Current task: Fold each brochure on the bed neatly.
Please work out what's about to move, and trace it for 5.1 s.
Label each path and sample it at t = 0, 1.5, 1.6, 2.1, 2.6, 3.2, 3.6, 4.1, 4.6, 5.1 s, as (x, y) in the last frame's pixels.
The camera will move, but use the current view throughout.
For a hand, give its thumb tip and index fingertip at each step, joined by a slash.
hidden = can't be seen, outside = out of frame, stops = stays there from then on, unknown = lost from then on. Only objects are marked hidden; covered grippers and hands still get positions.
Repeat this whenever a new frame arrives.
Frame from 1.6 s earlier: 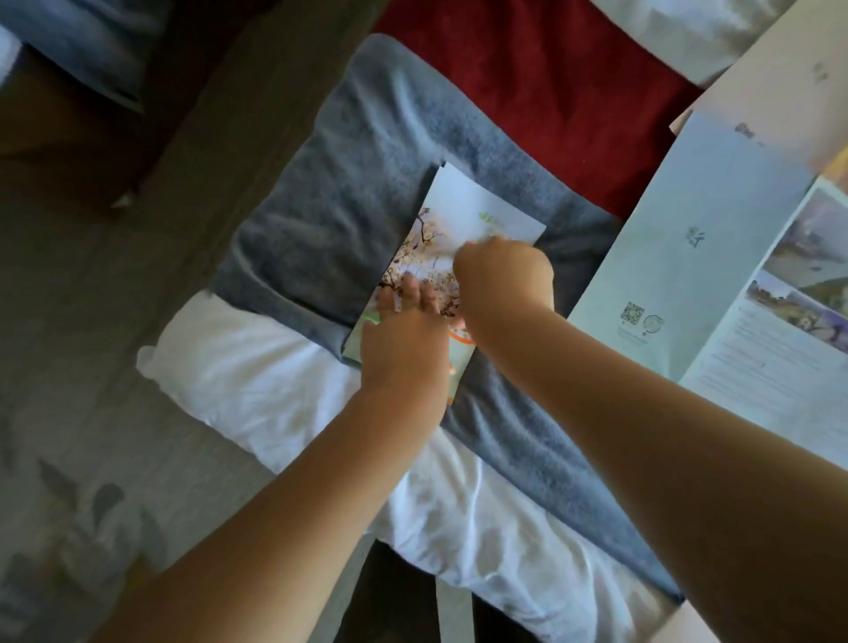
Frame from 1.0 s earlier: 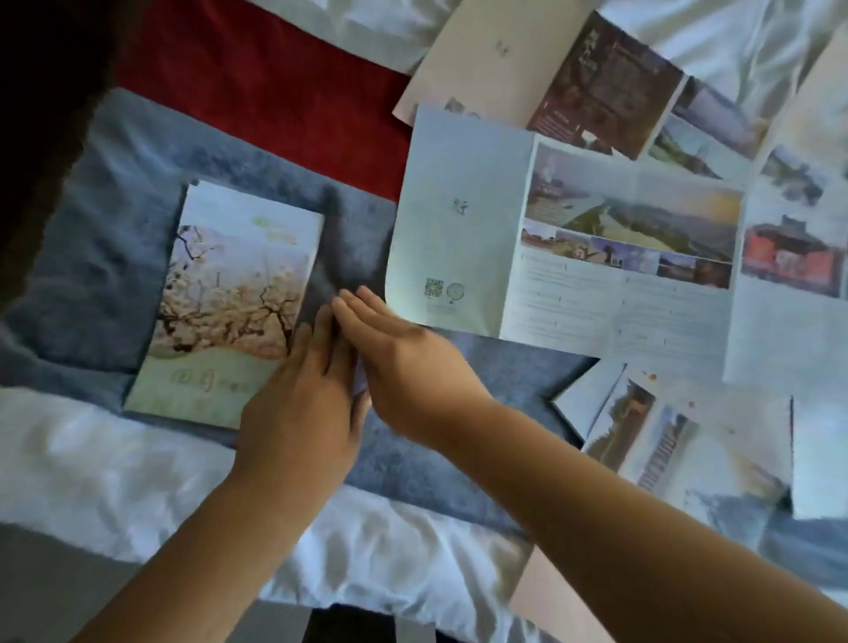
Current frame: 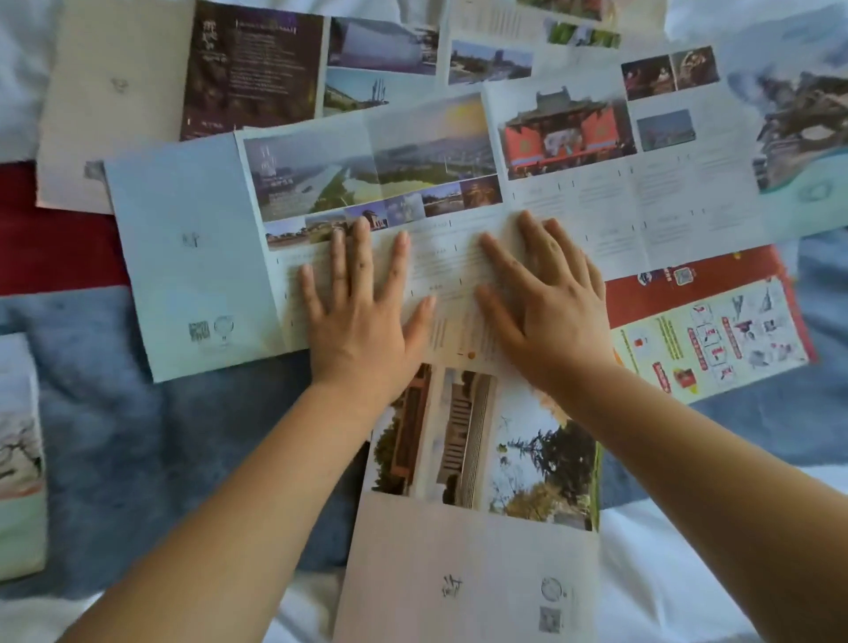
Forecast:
light blue brochure with horse statue cover: (497, 206) (357, 371) (356, 371) (364, 370) (425, 363) (525, 340) (490, 350) (326, 374) (316, 374) (326, 375)
left hand: (429, 293)/(395, 228) (141, 440)/(86, 384) (136, 442)/(87, 384) (167, 449)/(111, 379) (276, 448)/(217, 360) (419, 406)/(373, 340) (379, 403)/(340, 336) (202, 445)/(162, 380) (189, 445)/(136, 377) (200, 451)/(156, 366)
right hand: (484, 287)/(492, 230) (361, 418)/(361, 347) (377, 397)/(382, 327) (394, 384)/(397, 318) (393, 384)/(396, 316) (432, 388)/(428, 310) (411, 385)/(402, 320) (342, 394)/(341, 332) (340, 388)/(347, 321) (340, 388)/(347, 323)

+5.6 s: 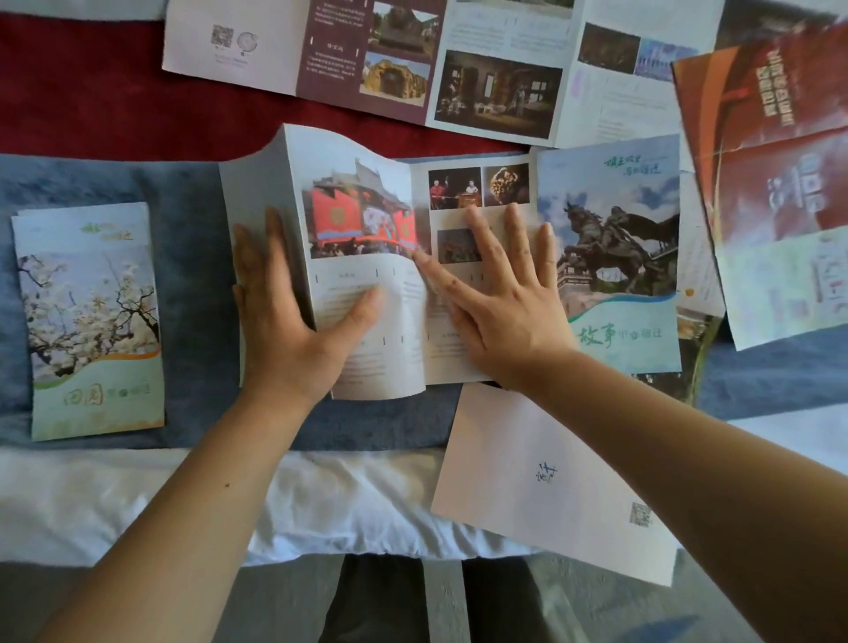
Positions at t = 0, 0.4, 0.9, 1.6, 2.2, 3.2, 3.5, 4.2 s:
light blue brochure with horse statue cover: (457, 265) (486, 268) (561, 279) (638, 275) (616, 272) (362, 270) (335, 265) (150, 294)
left hand: (378, 289)/(263, 210) (352, 299)/(302, 225) (462, 293)/(418, 206) (624, 303)/(579, 235) (593, 319)/(572, 242) (380, 292)/(328, 220) (385, 288)/(313, 202) (198, 303)/(169, 252)
right hand: (448, 295)/(427, 245) (456, 327)/(443, 264) (614, 305)/(647, 240) (613, 303)/(645, 243) (622, 299)/(642, 241) (417, 297)/(451, 234) (383, 290)/(403, 225) (224, 316)/(229, 256)

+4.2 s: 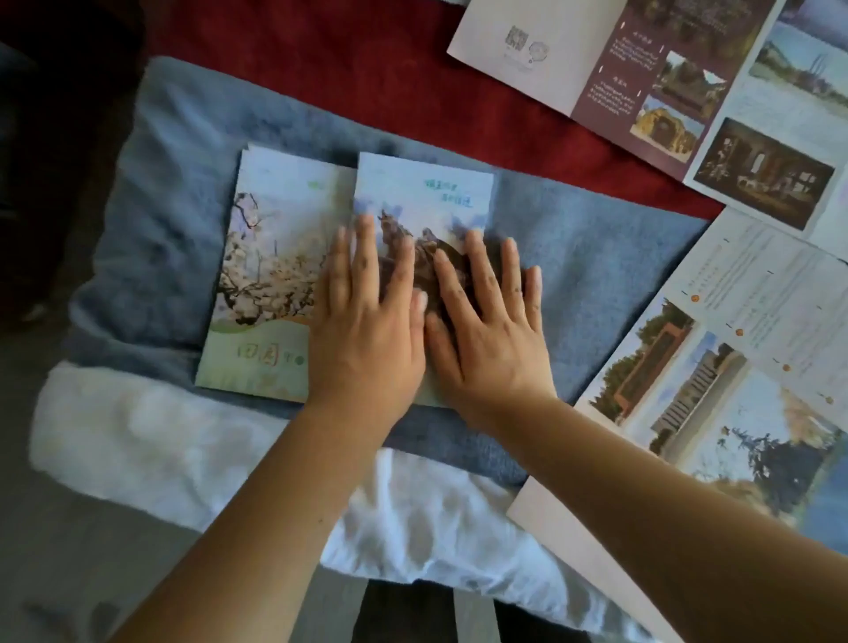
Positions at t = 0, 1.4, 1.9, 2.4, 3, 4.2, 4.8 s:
light blue brochure with horse statue cover: (413, 278) (279, 272) (288, 262) (294, 262) (281, 269) stops
peach brochure with red monument cover: (716, 404) (716, 404) (716, 404) (716, 404) (716, 404) (643, 396) (651, 378)
left hand: (413, 293)/(397, 232) (274, 291)/(284, 248) (304, 330)/(272, 243) (292, 297)/(278, 245) (537, 424)/(511, 355) (615, 355)/(640, 308) (641, 414)/(630, 349)
right hand: (433, 313)/(448, 253) (300, 314)/(312, 248) (300, 282)/(277, 209) (305, 262)/(304, 220) (604, 373)/(592, 312) (688, 413)/(703, 359) (643, 417)/(682, 360)

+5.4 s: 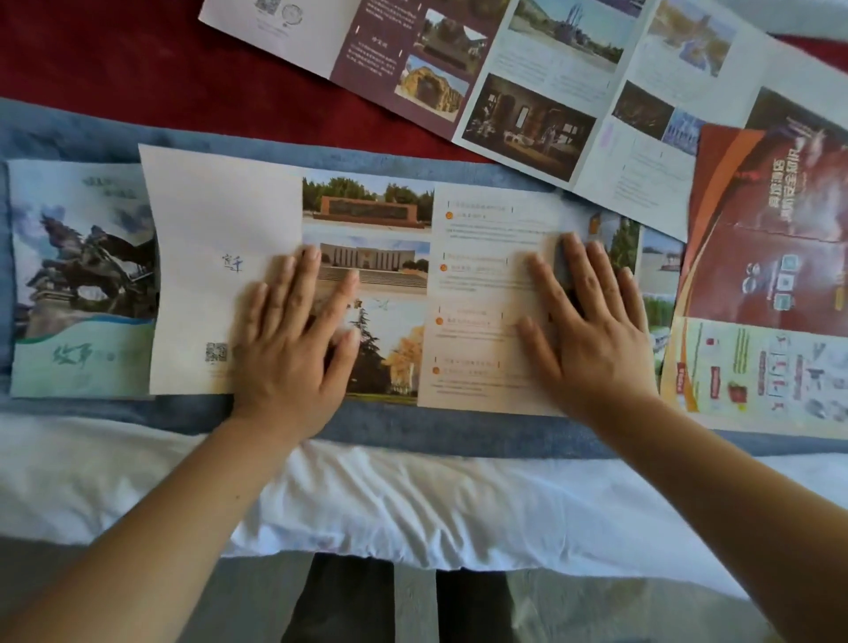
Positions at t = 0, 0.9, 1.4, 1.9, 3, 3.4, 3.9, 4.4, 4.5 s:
peach brochure with red monument cover: (444, 292) (461, 298) (462, 299) (450, 293) (558, 306) (576, 308) (556, 312) (415, 298) (398, 295)
left hand: (347, 330)/(345, 271) (342, 302)/(286, 219) (370, 316)/(295, 227) (313, 301)/(236, 219) (536, 333)/(487, 218) (563, 328)/(525, 252) (536, 326)/(509, 253) (335, 315)/(305, 241) (313, 313)/(282, 239)
right hand: (529, 317)/(546, 252) (515, 321)/(531, 257) (455, 319)/(469, 247) (420, 335)/(447, 261) (581, 337)/(610, 265) (591, 337)/(622, 272) (573, 346)/(601, 276) (486, 332)/(518, 258) (477, 329)/(508, 255)

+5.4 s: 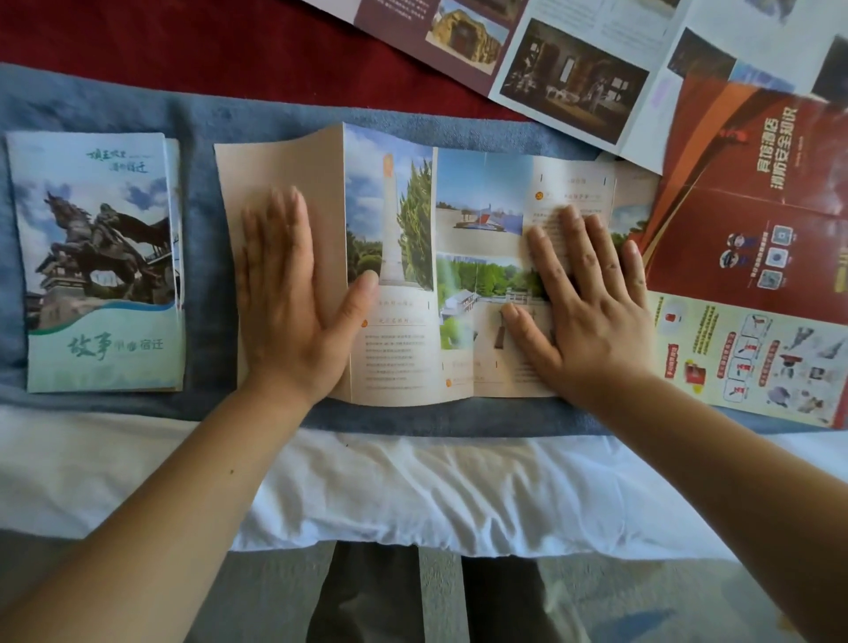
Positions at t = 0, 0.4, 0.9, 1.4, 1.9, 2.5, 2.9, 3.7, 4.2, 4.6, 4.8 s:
peach brochure with red monument cover: (444, 272) (518, 271) (645, 288) (661, 287) (594, 267) (361, 253) (352, 252) (343, 248) (332, 264) (304, 243) (254, 263)
left hand: (363, 270)/(287, 196) (519, 295)/(426, 175) (605, 308)/(569, 193) (648, 299)/(599, 219) (594, 284)/(555, 205) (392, 268)/(336, 194) (385, 265)/(333, 194) (341, 257)/(285, 190) (395, 254)/(338, 179) (294, 221)/(292, 162) (232, 242)/(167, 176)
right hand: (517, 303)/(547, 225) (520, 305)/(549, 227) (647, 312)/(687, 244) (669, 313)/(714, 252) (647, 312)/(672, 244) (618, 303)/(638, 237) (402, 252)/(430, 183) (405, 248)/(420, 188) (386, 258)/(383, 200) (346, 258)/(338, 189) (338, 284)/(340, 224)

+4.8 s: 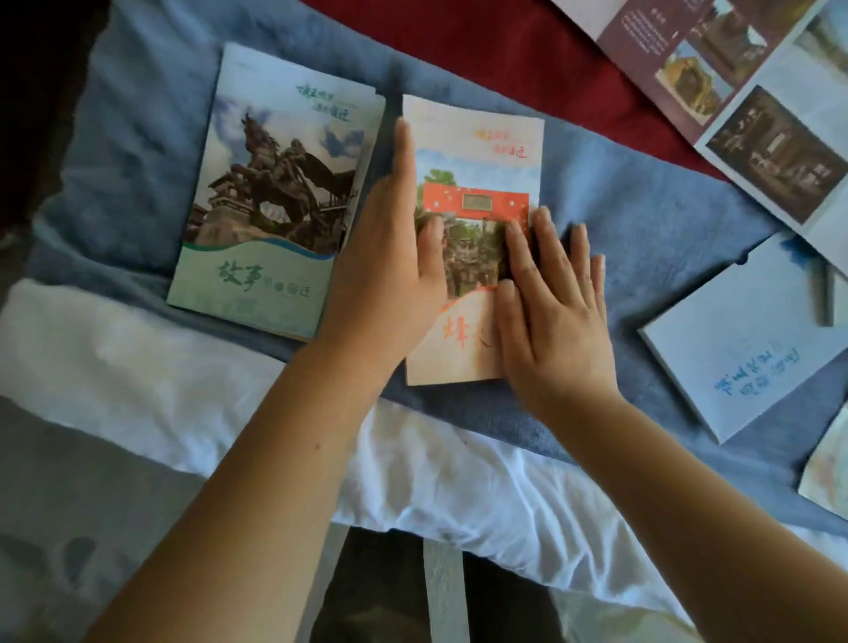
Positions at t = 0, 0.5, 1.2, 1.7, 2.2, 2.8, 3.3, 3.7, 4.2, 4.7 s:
peach brochure with red monument cover: (470, 241) (450, 227) (434, 212) (314, 163) (296, 178) (300, 185) (297, 180) (270, 191) (270, 191) hidden
left hand: (428, 211)/(392, 130) (441, 249)/(429, 185) (427, 236)/(412, 183) (281, 197)/(268, 135) (243, 210)/(256, 151) (252, 238)/(275, 184) (268, 235)/(266, 180) (381, 331)/(397, 259) (742, 286)/(808, 214) outside
right hand: (511, 282)/(521, 223) (462, 274)/(491, 213) (454, 286)/(470, 224) (324, 271)/(327, 200) (278, 281)/(290, 219) (296, 244)/(309, 149) (309, 222)/(308, 149) (515, 274)/(505, 211) (821, 323)/outside outside

